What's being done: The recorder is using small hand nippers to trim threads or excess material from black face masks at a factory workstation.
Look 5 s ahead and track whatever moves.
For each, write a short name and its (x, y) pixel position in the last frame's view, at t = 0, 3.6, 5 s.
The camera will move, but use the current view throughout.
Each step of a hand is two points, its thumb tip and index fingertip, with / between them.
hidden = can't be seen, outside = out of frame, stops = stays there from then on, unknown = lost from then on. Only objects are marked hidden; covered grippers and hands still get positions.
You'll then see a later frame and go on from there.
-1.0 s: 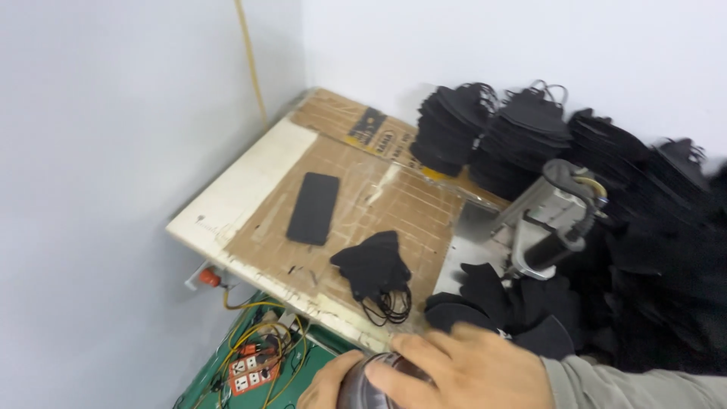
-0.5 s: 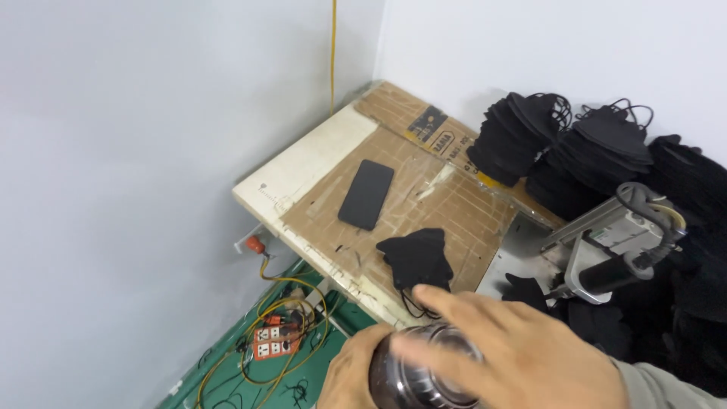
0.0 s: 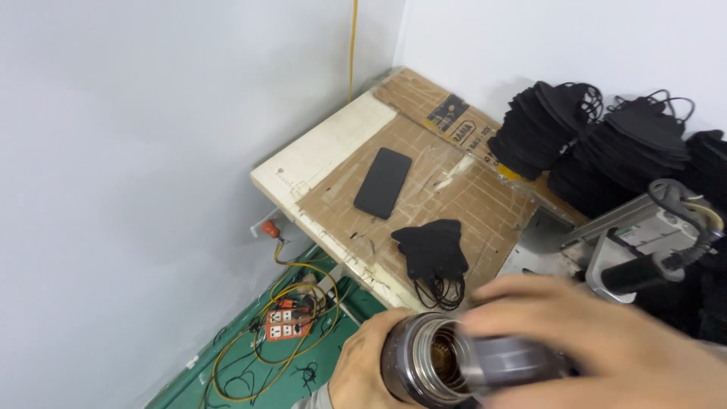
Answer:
dark metal thermos bottle: (423, 361) (397, 351) (300, 177)
dark round thermos lid: (511, 361) (447, 347) hidden
left hand: (430, 402)/(404, 310) (385, 348)/(384, 309) unknown
right hand: outside/(471, 378) (489, 347)/(463, 323) outside

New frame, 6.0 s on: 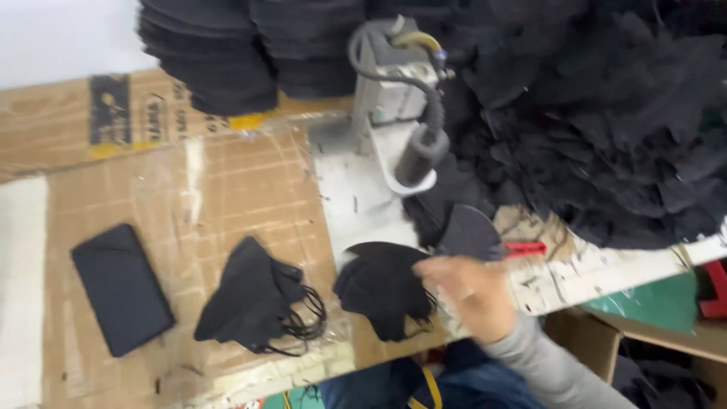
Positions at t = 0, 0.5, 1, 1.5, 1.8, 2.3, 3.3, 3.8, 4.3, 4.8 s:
red-handled thread nippers: (520, 249) (532, 256) (541, 263) (549, 268) (642, 314) (585, 332) (584, 339) (613, 379) (602, 336) (556, 288)
black face mask: (469, 235) (485, 245) (530, 267) (529, 250) (541, 254) (562, 268) (583, 280) (579, 288) (560, 291) (412, 295)
right hand: (439, 279)/(427, 267) (510, 249)/(523, 228) (551, 238)/(548, 232) (552, 277)/(556, 263) (648, 301)/(604, 297) (566, 338)/(560, 308) (562, 349)/(558, 309) (589, 374)/(583, 339) (581, 345)/(578, 304) (533, 296)/(535, 275)

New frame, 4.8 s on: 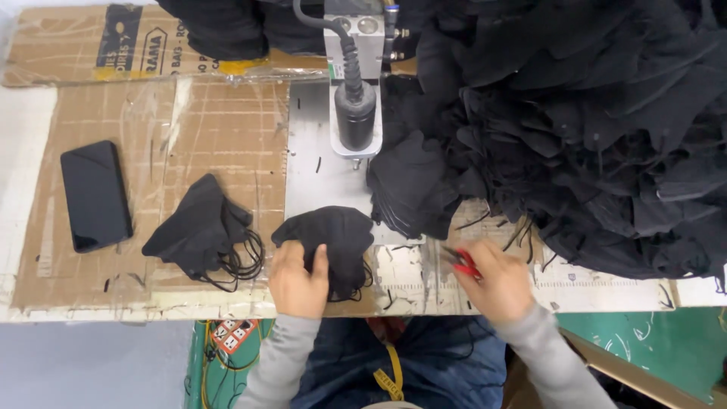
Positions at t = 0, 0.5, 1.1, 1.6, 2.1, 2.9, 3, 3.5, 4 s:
red-handled thread nippers: (462, 264) (419, 219) (518, 169) (482, 250) (440, 287) (476, 318) (461, 320) (449, 318) (496, 342)
black face mask: (327, 241) (324, 237) (322, 226) stops
black face mask: (411, 182) (407, 178) (445, 192) (425, 197) (431, 232) (394, 251) (394, 251) (388, 254) (429, 345)
left hand: (325, 251)/(305, 250) (357, 262)/(354, 248) (365, 224)/(359, 204) (411, 205)/(412, 198) (419, 245)/(421, 237) (393, 260)/(400, 247) (393, 261)/(401, 247) (390, 265)/(399, 252) (415, 349)/(415, 338)
right hand: (447, 271)/(453, 250) (424, 220)/(425, 195) (492, 173)/(490, 164) (485, 250)/(478, 224) (438, 294)/(443, 267) (478, 321)/(469, 287) (455, 330)/(455, 291) (443, 332)/(444, 292) (479, 352)/(474, 322)

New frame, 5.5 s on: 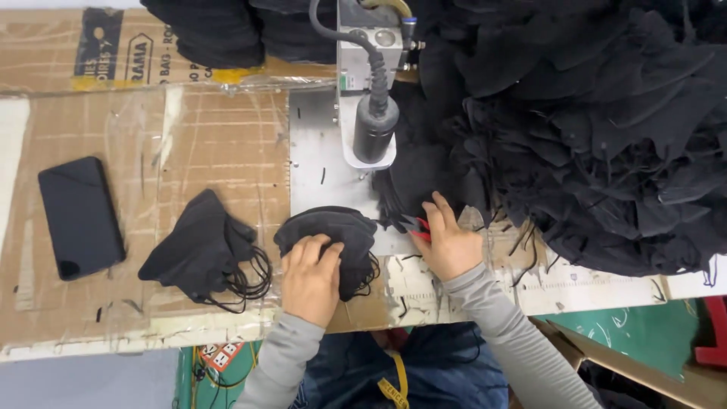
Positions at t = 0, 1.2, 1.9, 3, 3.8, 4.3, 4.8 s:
red-handled thread nippers: (418, 228) (519, 190) (542, 256) (507, 305) (500, 262) (501, 214) (472, 313)
black face mask: (423, 182) (456, 199) (457, 196) (444, 241) (338, 232) (327, 246) (327, 246)
black face mask: hidden hidden hidden (408, 195) (408, 195) (437, 225) (457, 250)
left hand: (336, 262)/(339, 244) (441, 206)/(431, 205) (435, 203)/(430, 214) (419, 248)/(420, 219) (323, 242)/(318, 243) (369, 247)/(341, 210) (425, 256)/(425, 244)
right hand: (412, 233)/(429, 203) (500, 190)/(499, 179) (521, 260)/(507, 252) (494, 321)/(494, 285) (475, 270)/(484, 247) (480, 223)/(485, 219) (465, 313)/(464, 281)

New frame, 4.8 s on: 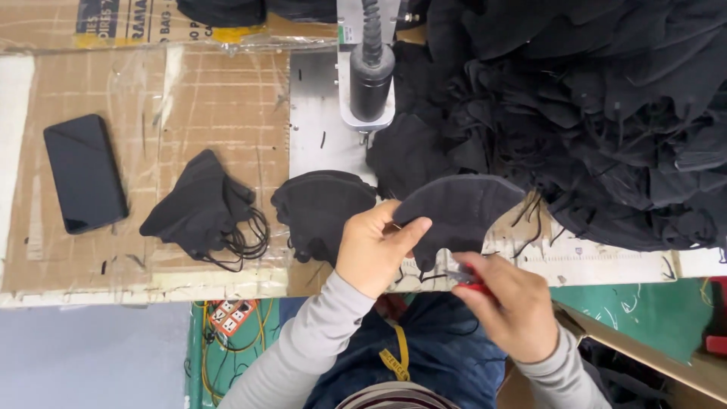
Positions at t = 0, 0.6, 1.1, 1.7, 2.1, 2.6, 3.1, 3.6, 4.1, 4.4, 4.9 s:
red-handled thread nippers: (471, 283) (451, 300) (472, 287) (466, 286) (456, 307) (448, 225) (469, 211) (552, 168) (554, 184) (478, 257) (467, 283)
black face mask: (457, 214) (452, 231) (425, 219) (425, 218) (423, 224) (332, 211) (322, 208) (321, 217) stops
black face mask: hidden hidden hidden hidden hidden (412, 167) (419, 170) (464, 177) (457, 177) (481, 192) (462, 216)
left hand: (426, 224)/(427, 212) (432, 247)/(435, 230) (404, 229)/(413, 203) (400, 228)/(407, 197) (397, 237)/(402, 204) (319, 220)/(285, 199) (323, 225)/(320, 210) (421, 173)/(419, 159) (425, 182)/(414, 191) (444, 205)/(426, 218) (459, 251)/(460, 235)
right hand: (465, 284)/(465, 251) (446, 306)/(451, 275) (468, 297)/(473, 256) (456, 299)/(463, 258) (456, 318)/(455, 288) (446, 233)/(453, 210) (467, 197)/(471, 187) (524, 169)/(520, 171) (534, 200)/(533, 178) (464, 264)/(470, 231) (463, 293)/(470, 259)

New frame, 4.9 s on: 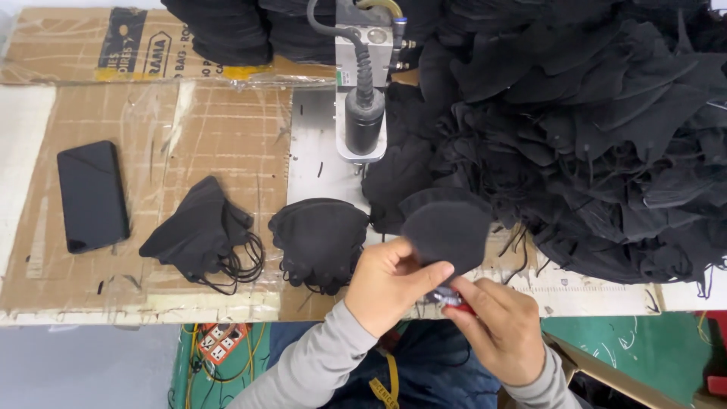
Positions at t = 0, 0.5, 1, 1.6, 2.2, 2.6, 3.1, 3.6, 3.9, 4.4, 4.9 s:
red-handled thread nippers: (453, 301) (466, 311) (460, 311) (455, 310) (447, 315) (489, 313) (484, 311) (479, 315) (498, 215) (561, 243) (462, 311)
black face mask: (448, 236) (459, 241) (465, 244) (462, 241) (457, 250) (427, 242) (427, 240) (407, 246) (329, 233) (319, 244) (319, 244)
black face mask: (441, 195) (441, 195) (441, 195) (441, 195) (441, 195) (441, 195) (441, 195) (441, 195) (452, 212) (458, 237) (478, 268)
left hand: (444, 269)/(446, 254) (436, 263)/(441, 243) (440, 264)/(444, 240) (439, 264)/(441, 239) (434, 268)/(434, 249) (402, 252)/(409, 224) (402, 251)/(409, 223) (382, 252)/(388, 225) (315, 236)/(280, 214) (432, 256)/(434, 240) (442, 275)/(444, 257)
right hand: (450, 311)/(457, 278) (455, 323)/(461, 284) (450, 323)/(456, 286) (445, 318)/(454, 284) (442, 330)/(447, 297) (481, 325)/(487, 286) (477, 324)/(482, 284) (480, 310)/(482, 281) (483, 214)/(497, 209) (531, 258)/(530, 235) (454, 321)/(461, 286)

